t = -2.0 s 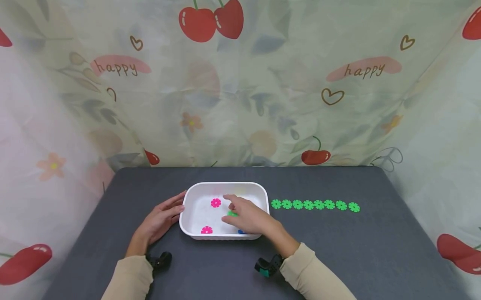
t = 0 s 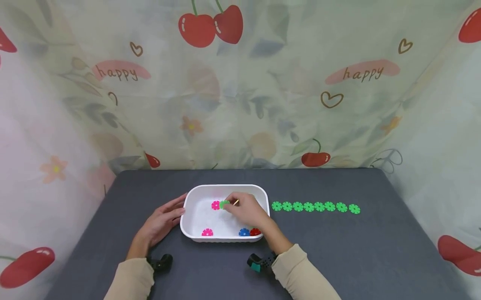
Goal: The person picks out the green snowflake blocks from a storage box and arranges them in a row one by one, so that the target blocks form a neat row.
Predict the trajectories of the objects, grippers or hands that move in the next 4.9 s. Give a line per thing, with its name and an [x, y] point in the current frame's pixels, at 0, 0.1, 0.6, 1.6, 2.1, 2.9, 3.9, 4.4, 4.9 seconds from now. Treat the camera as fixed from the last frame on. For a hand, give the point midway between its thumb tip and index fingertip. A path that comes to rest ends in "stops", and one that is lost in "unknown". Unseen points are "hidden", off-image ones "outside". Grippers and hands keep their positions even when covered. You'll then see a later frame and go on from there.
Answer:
green snowflake block: [224, 204] [226, 200] [244, 188] [284, 187] [300, 189] [330, 198] [367, 205] stops
right hand: [225, 204] [226, 201] [242, 187] [281, 185] [296, 187] [326, 192] [361, 199] [360, 201] [360, 195]

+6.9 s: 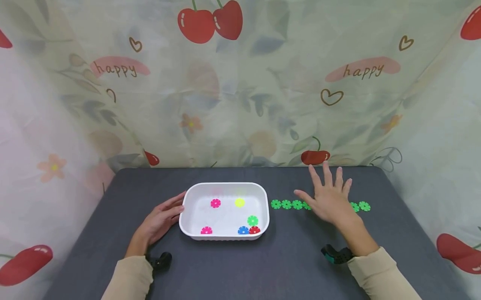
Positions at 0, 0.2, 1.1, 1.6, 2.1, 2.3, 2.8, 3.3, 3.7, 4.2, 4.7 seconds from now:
green snowflake block: [253, 221] [253, 221] [253, 221] [253, 221] hidden hidden hidden hidden hidden hidden [232, 214]

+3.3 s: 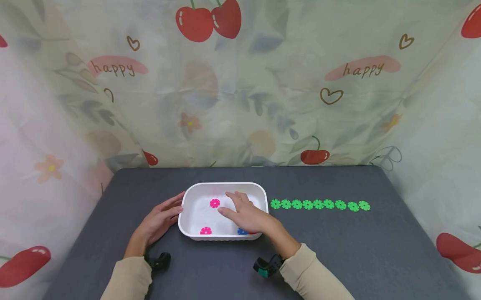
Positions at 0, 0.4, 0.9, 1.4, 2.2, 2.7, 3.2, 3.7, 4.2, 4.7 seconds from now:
green snowflake block: hidden hidden hidden [231, 214] [230, 217] [224, 210] [232, 196] [253, 186] [273, 188] [298, 190]
right hand: [224, 199] [222, 199] [218, 199] [223, 207] [227, 212] [221, 206] [229, 192] [250, 183] [271, 183] [295, 184]

